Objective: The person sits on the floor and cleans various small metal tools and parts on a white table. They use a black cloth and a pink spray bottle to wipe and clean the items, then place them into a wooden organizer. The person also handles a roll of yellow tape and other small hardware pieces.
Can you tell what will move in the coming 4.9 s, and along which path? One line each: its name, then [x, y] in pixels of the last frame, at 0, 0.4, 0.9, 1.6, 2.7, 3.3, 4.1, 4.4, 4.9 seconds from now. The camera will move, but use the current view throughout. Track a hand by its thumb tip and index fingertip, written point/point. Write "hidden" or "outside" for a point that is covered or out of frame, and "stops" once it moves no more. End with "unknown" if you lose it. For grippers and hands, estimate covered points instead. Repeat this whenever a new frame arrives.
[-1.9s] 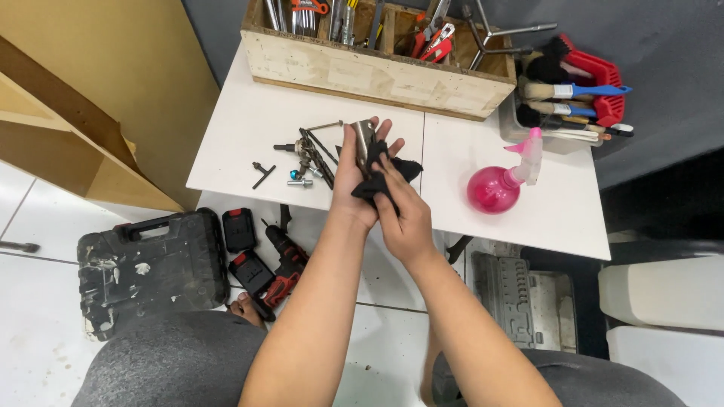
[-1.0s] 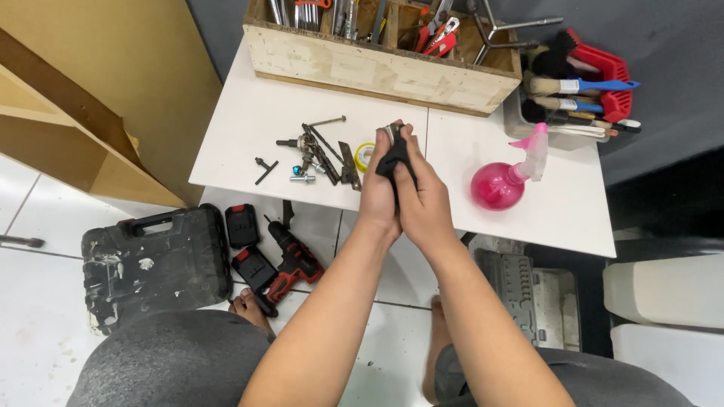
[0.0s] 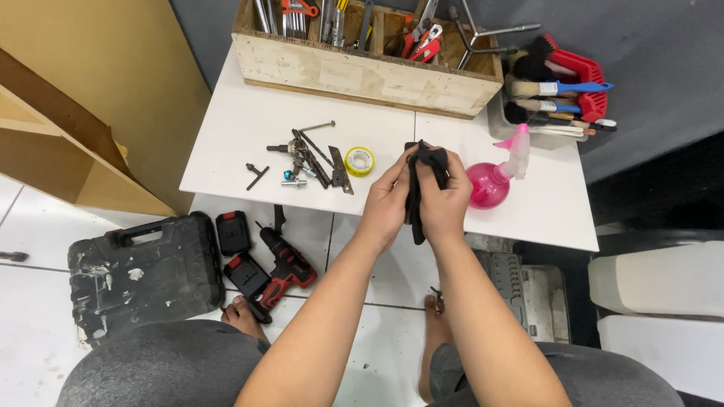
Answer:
black cloth: [427, 172] [401, 171] [389, 180] [373, 195] [391, 190] [388, 207] [390, 190] [401, 201] [399, 205]
folding metal hex key set: [412, 164] [394, 164] [373, 163] [357, 157] [357, 158] [372, 170] [377, 163] [401, 161] [396, 168]
left hand: [409, 164]/[418, 146] [386, 166]/[392, 145] [352, 151]/[372, 139] [340, 138]/[349, 125] [334, 137]/[335, 130] [379, 138]/[368, 130] [379, 151]/[365, 138] [406, 164]/[393, 143] [402, 160]/[384, 144]
right hand: [416, 160]/[423, 151] [402, 160]/[405, 152] [376, 179]/[378, 155] [361, 190]/[363, 160] [379, 171]/[384, 167] [380, 180]/[388, 155] [386, 168]/[394, 145] [413, 155]/[400, 151] [413, 153]/[395, 166]

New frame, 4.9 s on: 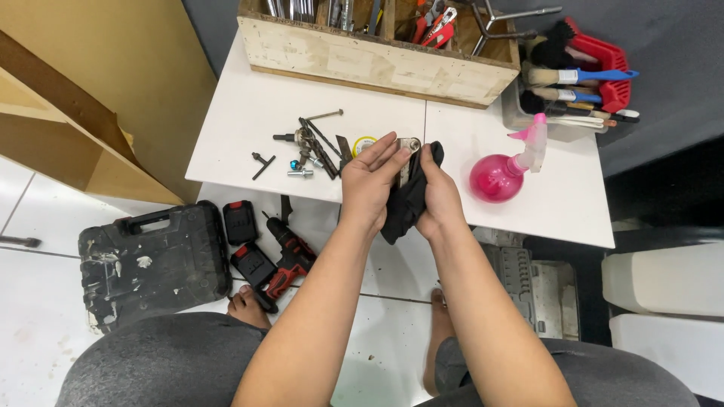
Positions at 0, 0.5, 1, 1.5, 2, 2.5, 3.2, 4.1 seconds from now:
black cloth: [408, 197] [402, 190] [411, 192] [407, 194] [413, 176] [401, 184] [398, 185] [387, 206]
folding metal hex key set: [406, 158] [401, 149] [380, 147] [405, 158] [389, 146] [380, 158] [377, 143] [365, 156]
left hand: [412, 150]/[393, 134] [406, 145]/[387, 128] [364, 130]/[346, 116] [387, 136]/[391, 119] [401, 139]/[375, 128] [366, 133]/[371, 116] [376, 140]/[376, 126] [346, 133]/[352, 121]
right hand: [424, 144]/[405, 156] [414, 153]/[404, 151] [437, 153]/[411, 155] [418, 152]/[400, 149] [388, 158]/[397, 158] [399, 171]/[406, 133] [405, 159]/[388, 148] [383, 171]/[377, 155]

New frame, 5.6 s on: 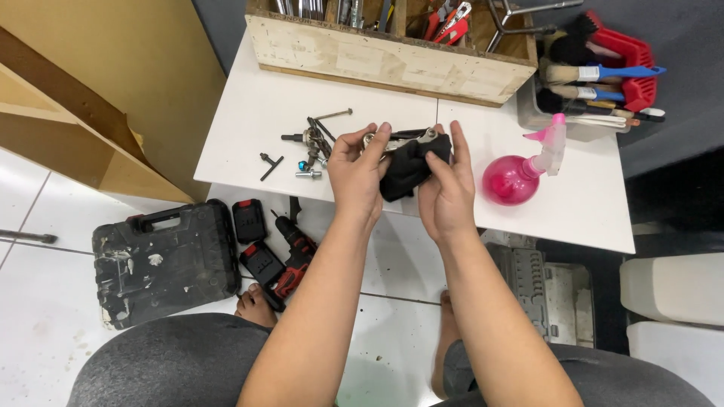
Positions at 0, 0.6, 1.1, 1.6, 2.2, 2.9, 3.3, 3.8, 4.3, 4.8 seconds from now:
black cloth: [411, 167] [444, 156] [451, 159] [428, 168] [422, 186] [377, 174] [351, 163] [334, 158] [329, 209] [330, 213]
folding metal hex key set: [400, 138] [437, 150] [444, 147] [419, 143] [427, 136] [432, 135] [394, 120] [398, 16] outside [372, 5]
left hand: [389, 124]/[376, 132] [442, 192]/[435, 145] [449, 189]/[446, 166] [424, 183]/[415, 140] [441, 186]/[415, 130] [383, 178]/[387, 147] [373, 172]/[359, 149] [356, 157]/[347, 137] [358, 195]/[341, 178] [354, 202]/[337, 182]
right hand: [432, 154]/[455, 125] [453, 136]/[440, 137] [463, 133]/[450, 127] [422, 148]/[413, 143] [422, 151]/[422, 147] [441, 126]/[433, 119] [395, 107]/[392, 100] outside outside [357, 3]/outside

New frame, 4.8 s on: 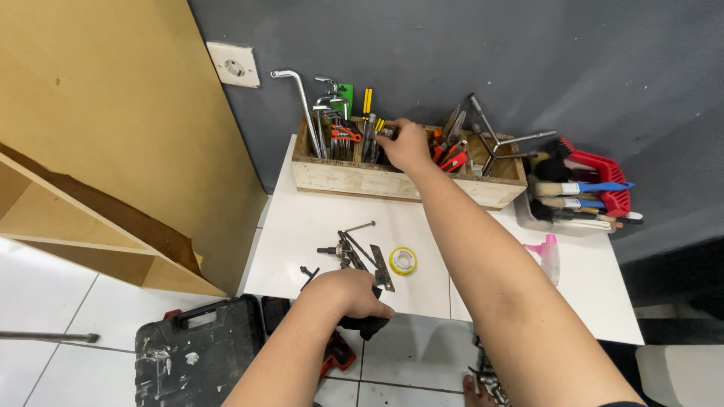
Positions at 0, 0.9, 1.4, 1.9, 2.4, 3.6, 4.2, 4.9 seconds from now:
black cloth: [366, 321] [373, 321] [373, 322] [387, 277] [390, 249] [383, 312] [388, 281] [416, 275]
folding metal hex key set: [388, 136] [396, 141] [400, 141] [404, 141] [405, 147] stops
yellow tape roll: [403, 261] [403, 261] [403, 261] [403, 261] hidden [404, 257] [408, 270] [428, 267]
left hand: [388, 314]/[369, 289] [392, 315]/[374, 295] [391, 318]/[374, 295] [401, 285]/[383, 250] [412, 250]/[393, 227] [398, 291]/[381, 278] [393, 265]/[366, 256] [419, 293]/[415, 261]
right hand: [376, 137]/[391, 125] [387, 141]/[395, 130] [399, 146]/[400, 131] [395, 137]/[402, 120] [400, 209]/[398, 207] [405, 274]/[407, 251] [424, 261]/[407, 267] [440, 266]/[425, 259]

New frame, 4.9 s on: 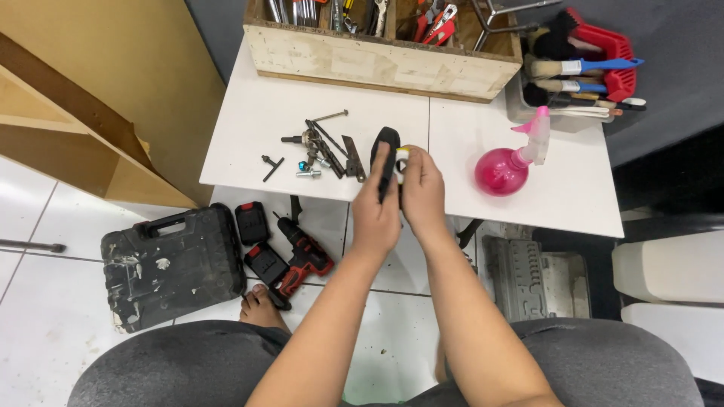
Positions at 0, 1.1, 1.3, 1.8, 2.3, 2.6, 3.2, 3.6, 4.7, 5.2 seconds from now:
black cloth: [386, 158] [372, 158] [400, 166] [381, 173] [382, 170] [385, 169] [397, 183] [392, 182] [357, 168] [363, 178]
yellow tape roll: [402, 156] [375, 172] [412, 164] [392, 174] [396, 176] [408, 173] [419, 175] [416, 175] [393, 164] [388, 169]
left hand: [388, 178]/[385, 143] [355, 166]/[362, 153] [376, 169]/[374, 154] [382, 163]/[375, 155] [383, 166]/[376, 157] [399, 172]/[389, 165] [419, 191]/[395, 168] [409, 184]/[396, 172] [378, 155]/[369, 155] [384, 168]/[372, 159]
right hand: [413, 152]/[399, 149] [391, 165]/[387, 140] [416, 151]/[386, 144] [414, 137]/[368, 167] [416, 145]/[379, 166] [416, 148]/[384, 166] [426, 151]/[402, 163] [428, 150]/[409, 161] [403, 144]/[394, 154] [391, 154]/[387, 160]

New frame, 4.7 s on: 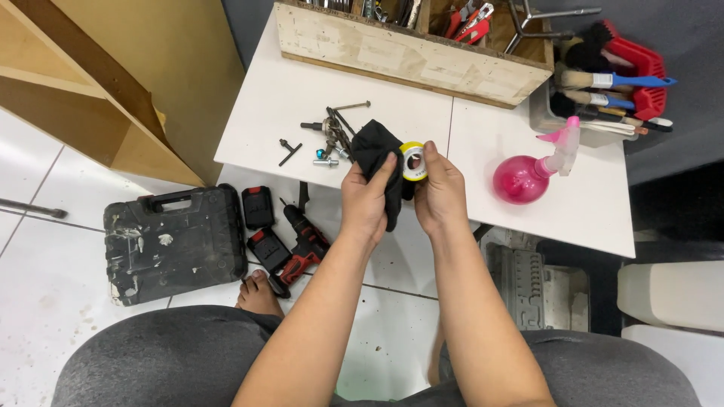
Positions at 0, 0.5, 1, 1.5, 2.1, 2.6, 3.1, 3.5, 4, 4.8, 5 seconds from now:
black cloth: [379, 162] [382, 173] [388, 174] [374, 164] [430, 152] [433, 165] [433, 167] [433, 167] [433, 166] [425, 164] [429, 174]
yellow tape roll: [414, 162] [408, 167] [403, 157] [421, 149] [527, 44] [560, 18] [533, 32] [525, 26] [511, 27] stops
left hand: [402, 151]/[392, 150] [405, 165]/[393, 155] [420, 176]/[401, 163] [388, 141]/[382, 141] [439, 136]/[434, 126] [430, 145]/[430, 140] [428, 148]/[431, 142] [428, 146]/[431, 142] [427, 148]/[431, 142] [396, 141]/[425, 138] [391, 145]/[420, 141]
right hand: [426, 142]/[415, 152] [413, 151]/[408, 157] [413, 145]/[407, 153] [428, 143]/[421, 140] [514, 56]/[511, 50] [536, 35]/[534, 24] [518, 50]/[521, 39] [500, 50]/[513, 36] [507, 47]/[501, 33] [435, 140]/[447, 136] [444, 150]/[446, 149]

